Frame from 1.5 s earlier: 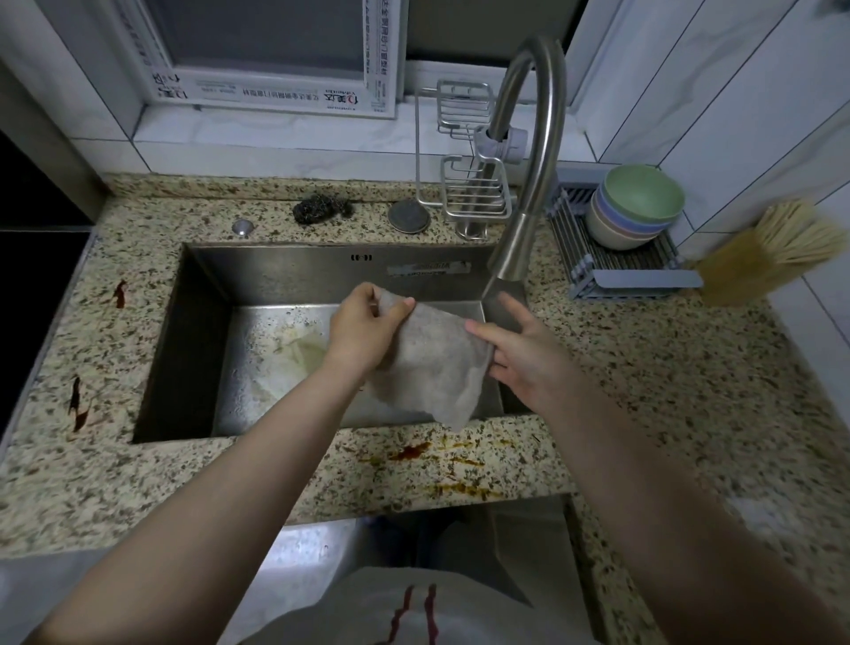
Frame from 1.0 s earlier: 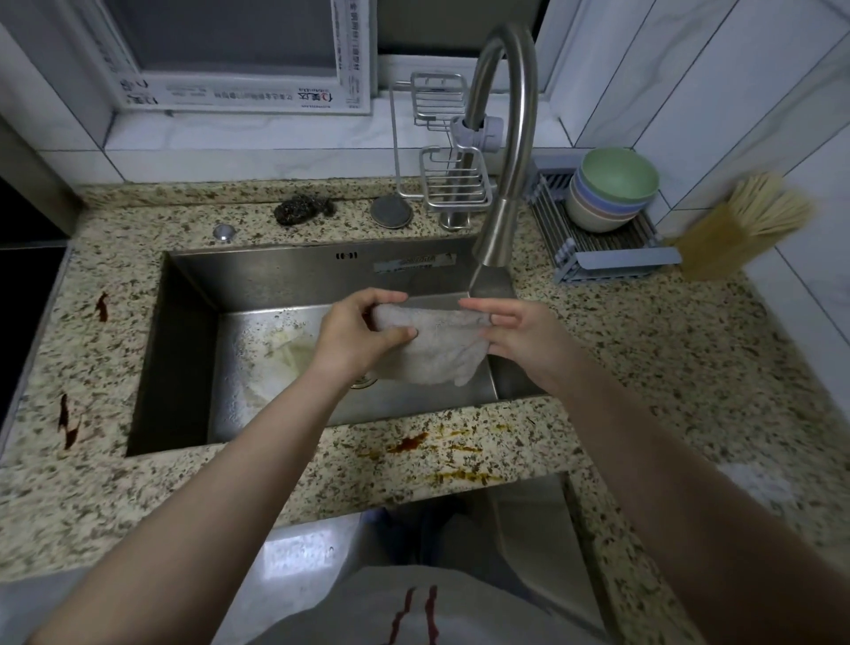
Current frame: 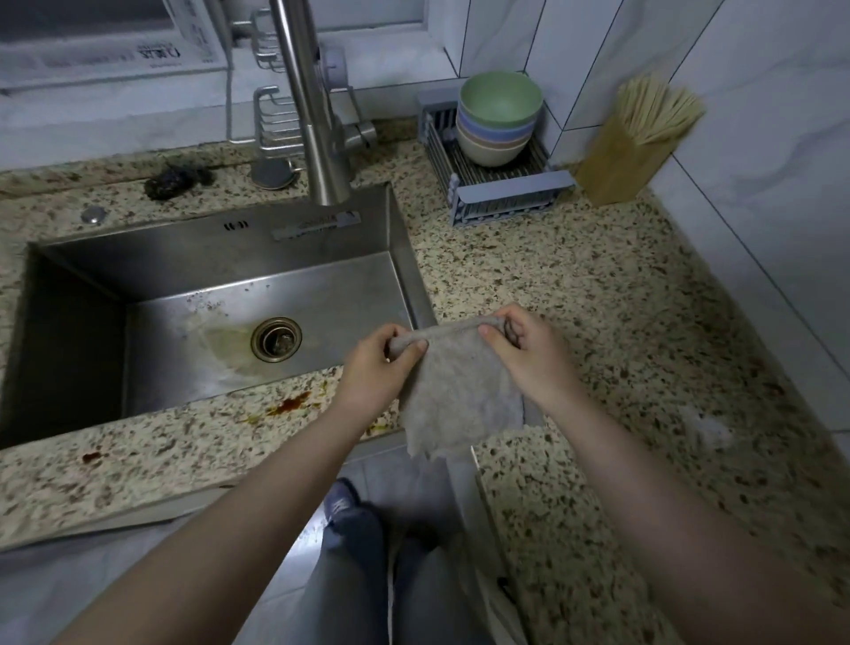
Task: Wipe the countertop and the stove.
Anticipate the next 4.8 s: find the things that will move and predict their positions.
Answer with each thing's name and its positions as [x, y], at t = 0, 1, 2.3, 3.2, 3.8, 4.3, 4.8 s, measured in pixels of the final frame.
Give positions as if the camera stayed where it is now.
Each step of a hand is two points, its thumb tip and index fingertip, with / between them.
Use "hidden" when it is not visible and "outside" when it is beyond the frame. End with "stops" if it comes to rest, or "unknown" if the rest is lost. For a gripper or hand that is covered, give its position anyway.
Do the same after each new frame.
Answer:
grey cleaning rag: [458, 386] [445, 380] [237, 426] [62, 476] outside outside outside
left hand: [422, 341]/[414, 347] [283, 346]/[291, 332] [70, 457]/[70, 432] outside outside outside outside
right hand: [482, 326]/[487, 332] [413, 347]/[434, 317] [190, 412]/[213, 370] [1, 467]/[39, 416] outside outside outside

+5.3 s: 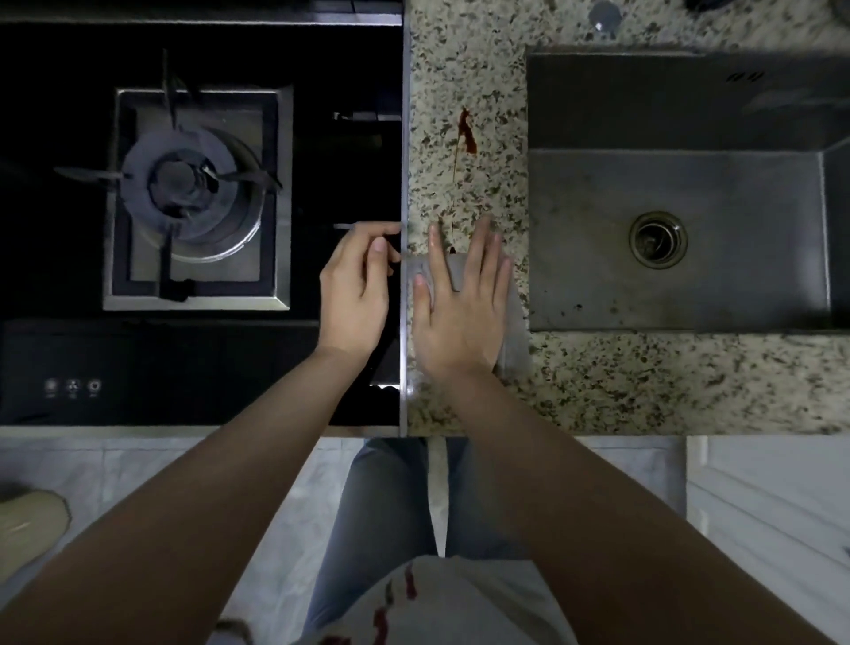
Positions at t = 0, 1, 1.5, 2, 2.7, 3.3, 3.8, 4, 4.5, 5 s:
grey cleaning rag: [467, 314] [469, 138] [474, 74] [471, 28] [474, 38] [456, 225] [446, 383] [443, 419] [465, 487] [450, 519]
left hand: [375, 240]/[398, 232] [360, 180]/[387, 138] [380, 163]/[400, 125] [380, 152]/[393, 113] [376, 163]/[390, 130] [355, 263]/[370, 231] [336, 395]/[357, 360] [346, 428]/[368, 398] [357, 469]/[369, 436] [390, 485]/[398, 487]
right hand: [427, 273]/[446, 225] [426, 91]/[436, 43] [426, 44]/outside [437, 28]/outside [447, 17]/outside [433, 218]/[410, 199] [425, 381]/[402, 355] [426, 425]/[404, 397] [469, 462]/[435, 464] [450, 493]/[416, 515]

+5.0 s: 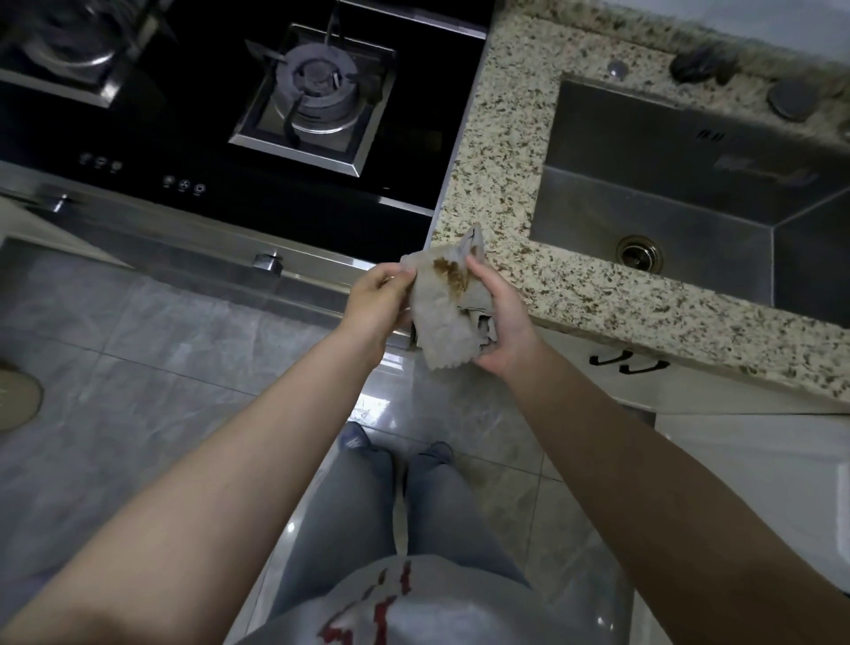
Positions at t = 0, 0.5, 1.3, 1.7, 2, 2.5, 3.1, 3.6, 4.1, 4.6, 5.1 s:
grey cleaning rag: [449, 299] [370, 232] [370, 206] [446, 127] [416, 167] [426, 179] [426, 155] [435, 78] [428, 81] [422, 52] [374, 13]
left hand: [411, 269]/[415, 276] [332, 179]/[336, 188] [334, 146]/[345, 158] [334, 153]/[340, 149] [318, 162]/[327, 160] [314, 185]/[323, 174] [344, 179]/[338, 149] [346, 185]/[336, 146] [345, 188]/[338, 149] [339, 181]/[339, 149] [337, 179]/[340, 152]
right hand: [457, 260]/[430, 271] [405, 196]/[399, 216] [400, 190]/[394, 204] [444, 93]/[455, 93] [414, 194]/[406, 188] [386, 163]/[418, 132] [395, 144]/[418, 114] [404, 72]/[412, 41] [397, 80]/[401, 55] [393, 51]/[393, 30] [348, 24]/[329, 12]

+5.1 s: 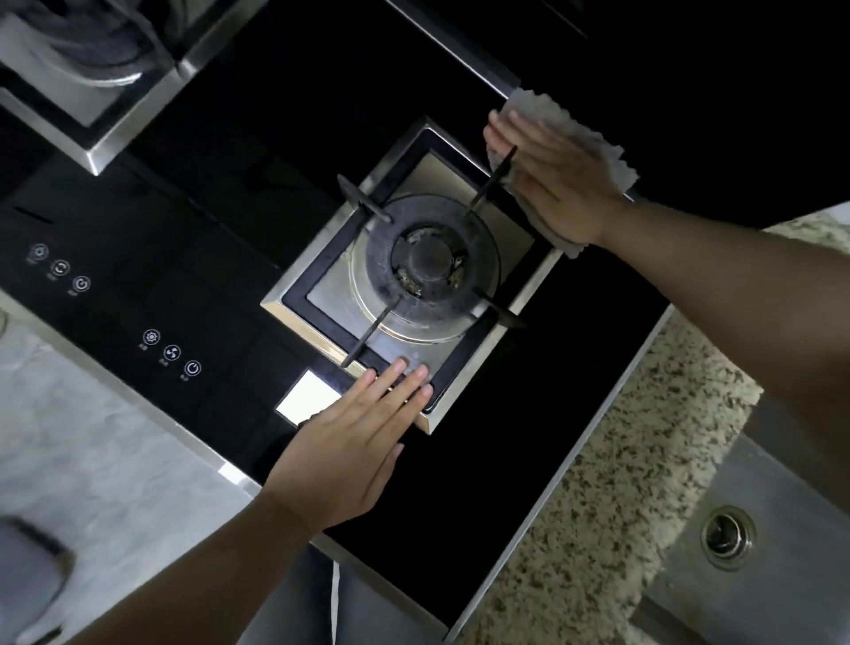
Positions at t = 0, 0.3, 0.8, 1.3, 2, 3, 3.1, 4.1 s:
grey cleaning rag: [560, 166] [536, 137] [630, 265] [608, 295] [592, 324] [530, 181] [540, 190] [566, 361]
right hand: [513, 168]/[492, 127] [504, 151]/[468, 105] [578, 259]/[581, 211] [557, 284]/[576, 235] [555, 302]/[572, 259] [541, 146]/[519, 170] [554, 158]/[531, 177] [560, 343]/[556, 311]

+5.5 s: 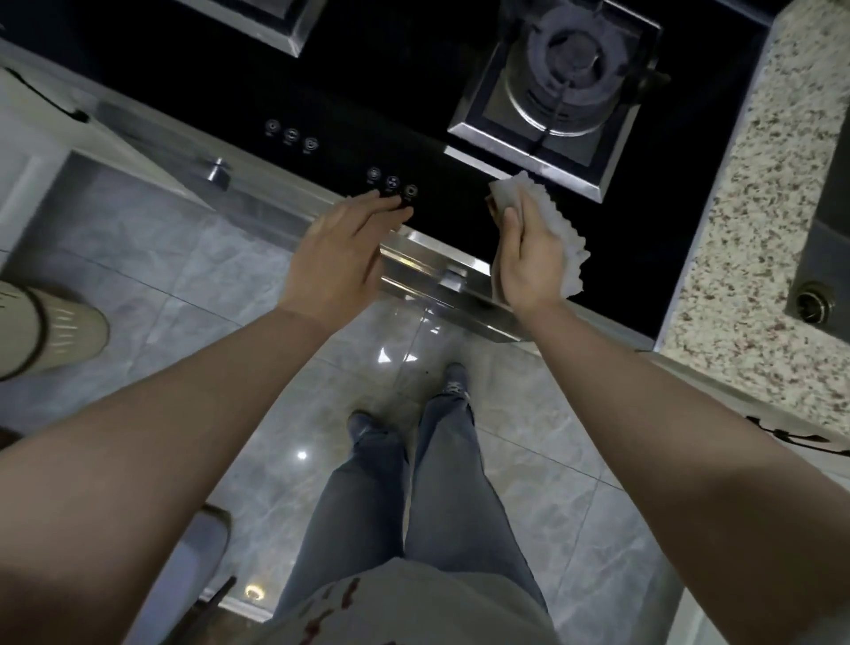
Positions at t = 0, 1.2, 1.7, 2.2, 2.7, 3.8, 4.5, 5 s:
grey cleaning rag: [539, 239] [394, 154] [278, 116] [350, 56] [359, 63] outside outside outside
left hand: [368, 247]/[398, 209] [241, 129]/[267, 86] [232, 77]/[256, 53] [210, 81]/[248, 49] [225, 69]/[267, 47] [242, 69]/[281, 63] [248, 90]/[284, 68] [248, 81]/[284, 68]
right hand: [518, 206]/[519, 187] [359, 135]/[370, 111] [232, 90]/[254, 75] [365, 12]/[372, 24] [308, 53]/[323, 15] outside outside outside

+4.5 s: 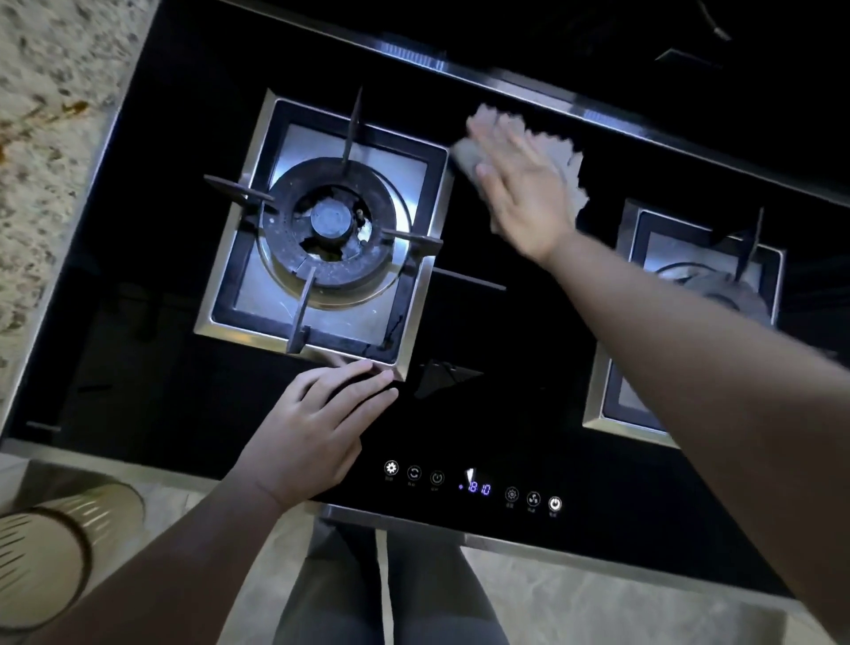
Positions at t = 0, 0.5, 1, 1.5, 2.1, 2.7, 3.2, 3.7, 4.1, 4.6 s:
grey cleaning rag: [522, 168] [510, 152] [519, 206] [553, 193] [551, 246] [480, 363] [469, 368] [501, 361] [554, 325] [549, 308]
right hand: [477, 160]/[472, 122] [467, 145]/[462, 105] [478, 196]/[475, 152] [522, 182]/[522, 142] [510, 237]/[519, 196] [438, 382]/[428, 331] [420, 397]/[407, 343] [457, 384]/[444, 333] [511, 316]/[521, 267] [508, 295]/[519, 248]

